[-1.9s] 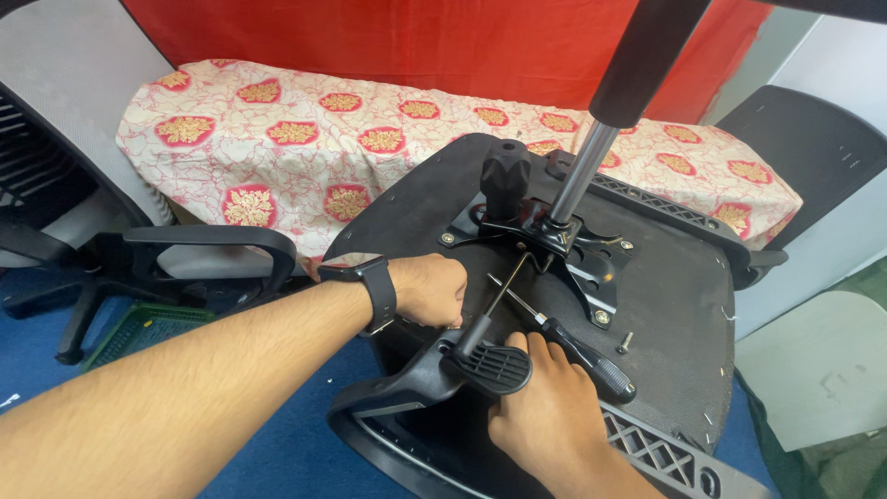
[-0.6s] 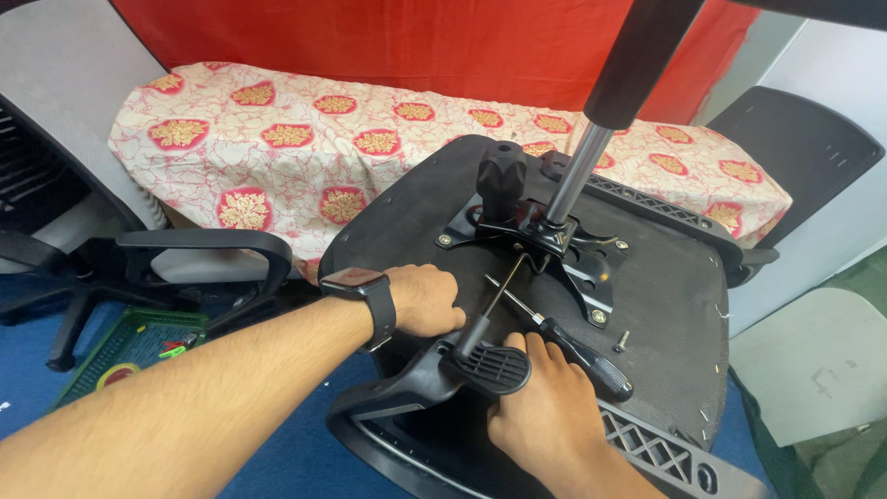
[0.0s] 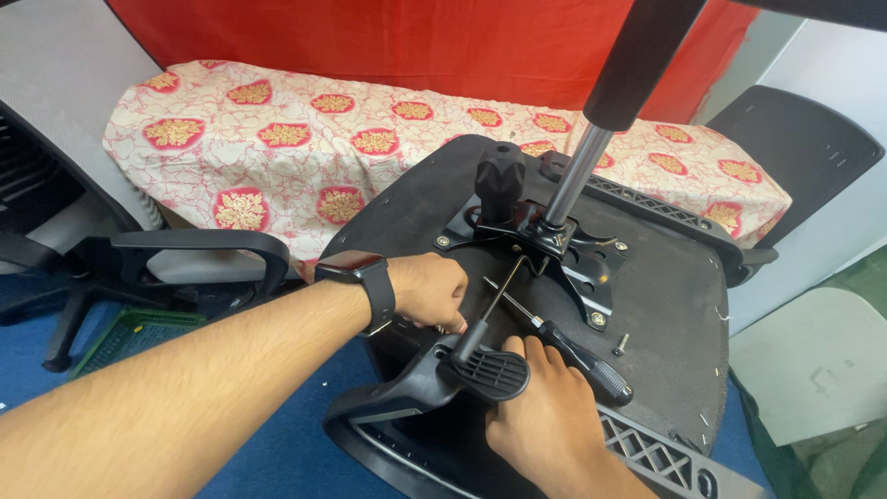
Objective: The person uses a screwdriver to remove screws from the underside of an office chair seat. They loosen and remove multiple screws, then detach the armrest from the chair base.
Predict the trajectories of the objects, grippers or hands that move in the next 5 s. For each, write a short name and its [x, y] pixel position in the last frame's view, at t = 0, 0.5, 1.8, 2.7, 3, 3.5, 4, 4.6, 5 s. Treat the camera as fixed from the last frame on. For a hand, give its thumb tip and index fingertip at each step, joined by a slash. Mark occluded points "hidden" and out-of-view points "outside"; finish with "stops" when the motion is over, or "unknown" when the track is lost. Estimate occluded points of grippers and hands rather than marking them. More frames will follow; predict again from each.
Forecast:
left hand: [460, 330]/[437, 318] [464, 323]/[449, 320] [457, 319]/[436, 326] [449, 327]/[443, 332] [451, 322]/[444, 326] [439, 320]/[425, 322] [464, 326]/[439, 332] [452, 311]/[449, 323] [458, 329]/[438, 326]

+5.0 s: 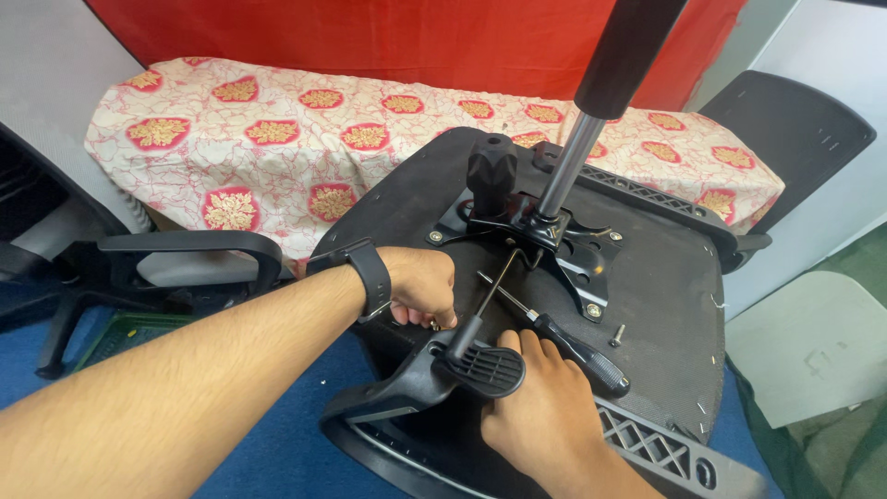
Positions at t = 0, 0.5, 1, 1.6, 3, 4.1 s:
small metal screw: [434, 324] hidden hidden [431, 323] [459, 314] [509, 307]
left hand: [451, 325]/[431, 323] [451, 315]/[450, 328] [444, 320]/[451, 313] [415, 323]/[437, 320] [444, 321]/[436, 316] [479, 285]/[472, 289]
right hand: [502, 404]/[505, 363] [505, 402]/[508, 363] [506, 402]/[509, 361] [481, 398]/[502, 365] [484, 388]/[499, 345] [530, 296]/[517, 292]

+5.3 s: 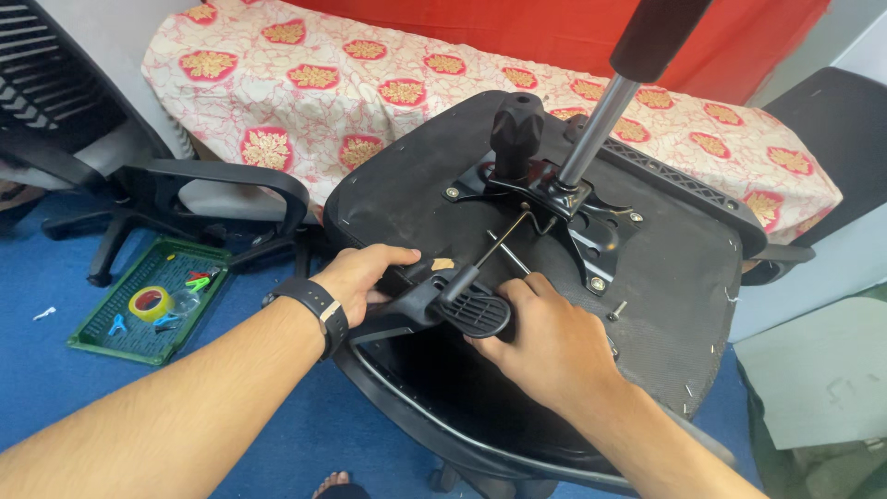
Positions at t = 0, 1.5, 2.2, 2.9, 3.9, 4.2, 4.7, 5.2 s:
black plastic armrest with lattice bracket: [420, 308] [412, 296] [419, 289] [414, 283] [418, 279] [418, 283] stops
left hand: [415, 253]/[416, 262] [395, 249]/[384, 279] [410, 257]/[409, 284] [416, 258]/[413, 280] [416, 261]/[414, 286] [408, 252]/[407, 275] [412, 258]/[414, 276] [426, 269]/[415, 267]
right hand: [471, 339]/[500, 300] [468, 310]/[490, 288] [464, 310]/[495, 296] [442, 305]/[488, 291] [444, 296]/[485, 281] [447, 298]/[483, 278] [442, 300]/[485, 280] [478, 282]/[508, 286]

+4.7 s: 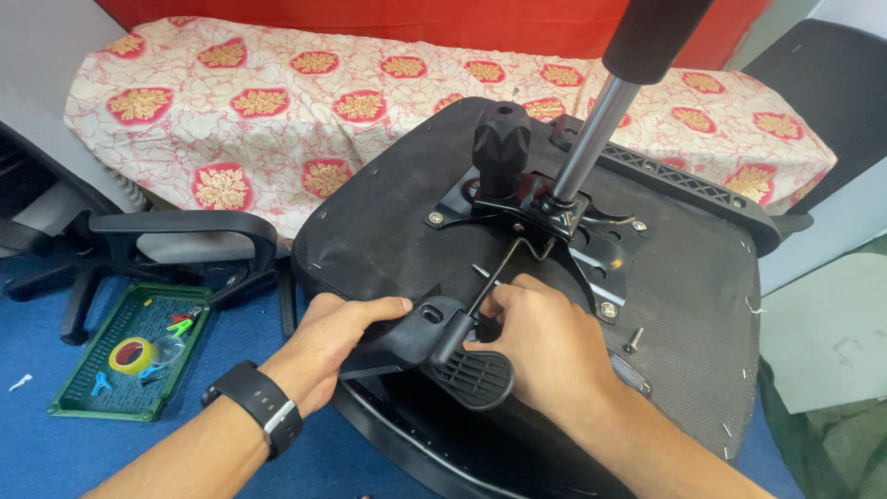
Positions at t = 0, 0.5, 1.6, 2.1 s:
left hand: [406, 305]/[412, 320] [424, 320]/[412, 310] [423, 316]/[421, 308] [413, 319]/[407, 325]
right hand: [447, 355]/[493, 319] [485, 326]/[519, 324] [434, 318]/[433, 311] [446, 315]/[438, 296]

